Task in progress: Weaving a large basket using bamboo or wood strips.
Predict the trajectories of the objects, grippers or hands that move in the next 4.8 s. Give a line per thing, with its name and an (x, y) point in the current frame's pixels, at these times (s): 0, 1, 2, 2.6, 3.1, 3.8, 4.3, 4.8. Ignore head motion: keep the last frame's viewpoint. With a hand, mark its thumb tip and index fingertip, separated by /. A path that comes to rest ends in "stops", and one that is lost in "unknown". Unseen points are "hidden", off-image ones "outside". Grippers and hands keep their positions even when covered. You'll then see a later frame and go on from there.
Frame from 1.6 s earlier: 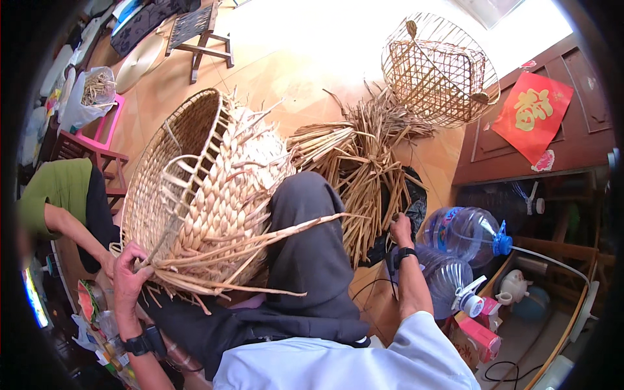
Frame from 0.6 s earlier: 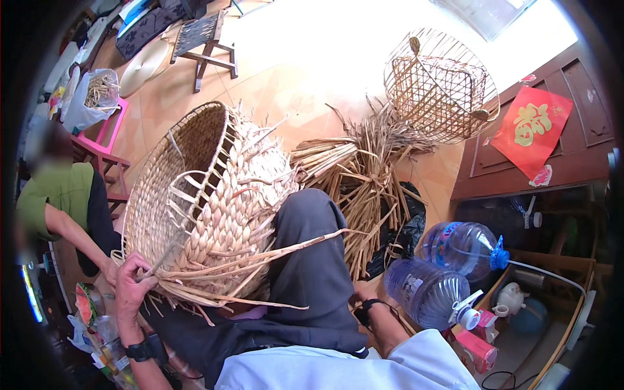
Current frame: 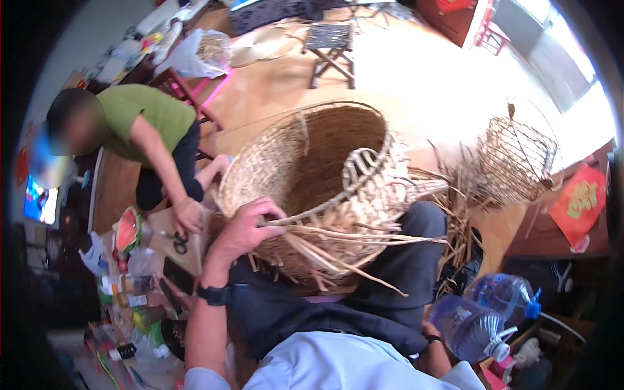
large woven straw basket: (317, 190) (289, 197) stops
bunch of straw weaving strands: (341, 246) (310, 240) (306, 241) (372, 240) (316, 240) (323, 241) (332, 237) (327, 237)
left hand: (282, 232)/(281, 222) (295, 225)/(296, 215) (296, 225)/(298, 213) (290, 226)/(293, 213) (289, 228)/(289, 222) (292, 231)/(299, 219) (291, 229)/(303, 217) (295, 231)/(304, 218)
right hand: (421, 322)/(419, 324) (324, 242)/(306, 223) (316, 235)/(310, 226) (311, 242)/(298, 222) (330, 240)/(322, 218) (347, 249)/(331, 234) (326, 262)/(327, 244) (320, 264)/(323, 247)

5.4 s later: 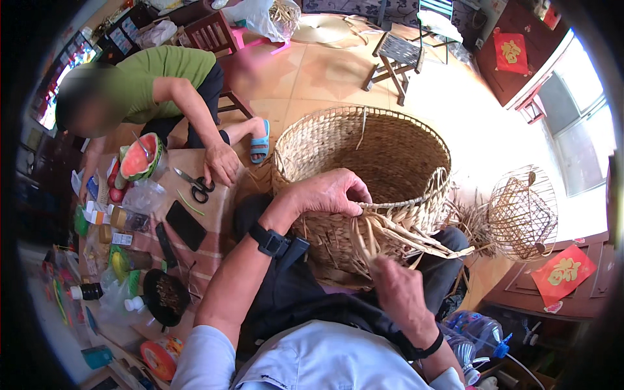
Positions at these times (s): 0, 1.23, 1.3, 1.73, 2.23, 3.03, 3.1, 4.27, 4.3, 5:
large woven straw basket: (361, 188) (363, 181) (347, 183) (358, 186) (360, 185) (362, 186) stops
bunch of straw weaving strands: (380, 239) (414, 231) (386, 227) (389, 232) (388, 233) (379, 223) (377, 224) (379, 215) stops
left hand: (357, 216)/(364, 208) (380, 224)/(390, 214) (367, 220)/(376, 213) (365, 221)/(375, 213) (364, 221)/(376, 211) (369, 223)/(367, 209) (369, 222)/(367, 209) (374, 204)/(373, 205) stops
right hand: (370, 278)/(373, 265) (453, 234)/(455, 226) (413, 247)/(420, 235) (371, 250)/(379, 240) (360, 259)/(362, 249) (378, 221)/(387, 226) (378, 223)/(387, 228) (384, 220)/(389, 226) (384, 220)/(390, 226) (381, 230)/(394, 235)

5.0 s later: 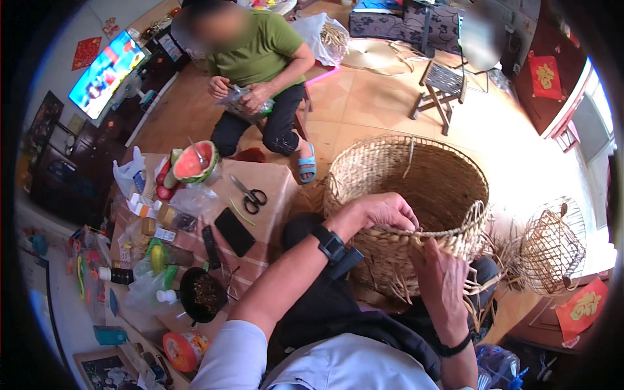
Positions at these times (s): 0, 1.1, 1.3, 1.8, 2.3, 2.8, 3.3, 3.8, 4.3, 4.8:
bunch of straw weaving strands: (417, 242) (403, 213) (406, 212) (420, 200) (434, 224) (430, 240) (425, 227) (443, 225) (436, 224) (432, 216)
left hand: (412, 230)/(413, 231) (394, 219)/(389, 203) (397, 234)/(388, 221) (404, 235)/(398, 226) (404, 240)/(404, 229) (408, 247)/(419, 233) (425, 229)/(415, 244) (406, 243)/(415, 233) (406, 242)/(417, 231) (412, 242)/(417, 230)
right hand: (418, 253)/(429, 258) (411, 221)/(418, 212) (422, 208)/(428, 206) (440, 170)/(440, 170) (460, 209)/(459, 203) (421, 263)/(425, 259) (427, 259)/(428, 240) (413, 256)/(419, 249) (424, 261)/(424, 242) (422, 257)/(424, 248)

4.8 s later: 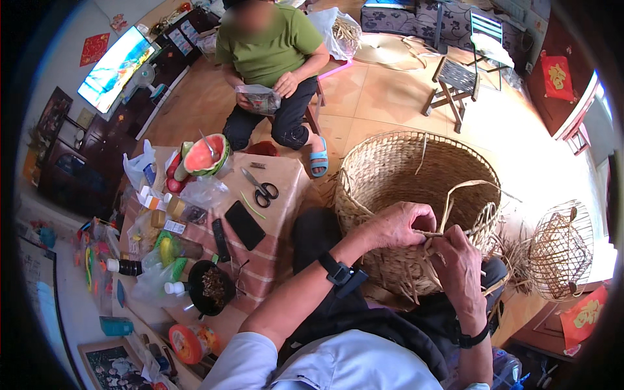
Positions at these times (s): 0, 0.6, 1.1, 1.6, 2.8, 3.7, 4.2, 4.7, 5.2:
bunch of straw weaving strands: (445, 214) (434, 240) (430, 221) (433, 246) (461, 263) (447, 257) (444, 243) (437, 251) (437, 243)
left hand: (424, 240)/(430, 229) (426, 238)/(429, 228) (427, 238)/(428, 228) (425, 239)/(428, 229) (418, 238)/(423, 230) (428, 239)/(432, 230) (433, 239)/(435, 230) (428, 242)/(430, 235) (435, 231)/(436, 235)
right hand: (434, 256)/(436, 246) (438, 255)/(431, 234) (446, 251)/(446, 246) (434, 263)/(439, 258) (524, 305)/(527, 301) (425, 271)/(430, 262) (444, 250)/(448, 246) (440, 255)/(445, 258) (437, 250)/(444, 255)

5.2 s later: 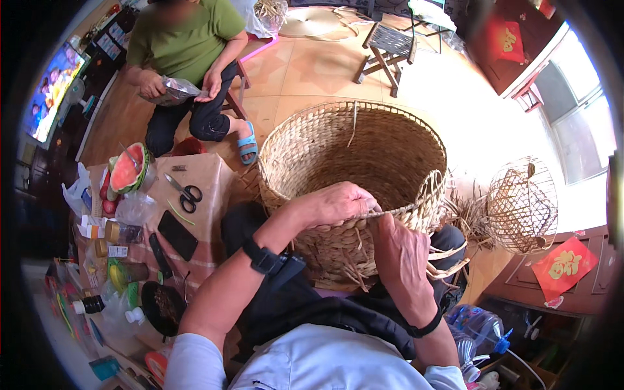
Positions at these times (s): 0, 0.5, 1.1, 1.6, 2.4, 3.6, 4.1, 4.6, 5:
large woven straw basket: (353, 187) (351, 190) (352, 186) (350, 188) (340, 190) (350, 190) (354, 188) stops
bunch of straw weaving strands: (378, 222) (381, 224) (379, 209) (364, 193) (377, 155) (379, 170) (384, 186) (387, 188) (377, 211)
left hand: (374, 210)/(377, 213) (368, 210)/(371, 209) (375, 196)/(364, 197) (369, 186)/(363, 181) (358, 155)/(371, 170) (381, 197)/(371, 193) (376, 218)/(376, 207) (371, 219)/(376, 207) (370, 228)/(377, 213)
right hand: (380, 230)/(388, 235) (386, 237)/(397, 245) (390, 236)/(398, 243) (392, 223)/(403, 212) (392, 133)/(389, 124) (382, 193)/(399, 184) (392, 239)/(389, 218) (387, 244)/(383, 226) (380, 231)/(390, 224)

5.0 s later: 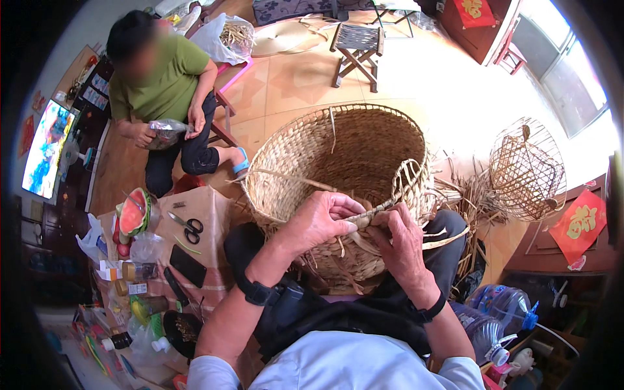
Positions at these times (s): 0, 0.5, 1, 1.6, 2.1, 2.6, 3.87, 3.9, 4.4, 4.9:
bunch of straw weaving strands: (363, 213) (369, 198) (351, 190) (370, 194) (372, 223) (389, 244) (368, 238) (368, 238) (381, 215) (376, 221)
left hand: (357, 230)/(364, 214) (369, 209)/(352, 229) (359, 224)/(355, 213) (369, 222)/(362, 211) (364, 219)/(358, 209) (365, 222)/(362, 213) (363, 218)/(366, 206) (364, 218)/(367, 206) (366, 219)/(367, 208) (367, 220)/(362, 211)
right hand: (370, 231)/(377, 222) (370, 236)/(370, 220) (371, 235)/(379, 228) (389, 229)/(393, 226) (385, 237)/(391, 233) (414, 290)/(418, 288) (363, 259)/(368, 249) (362, 259)/(369, 249) (384, 223)/(385, 218) (380, 226)/(387, 224)

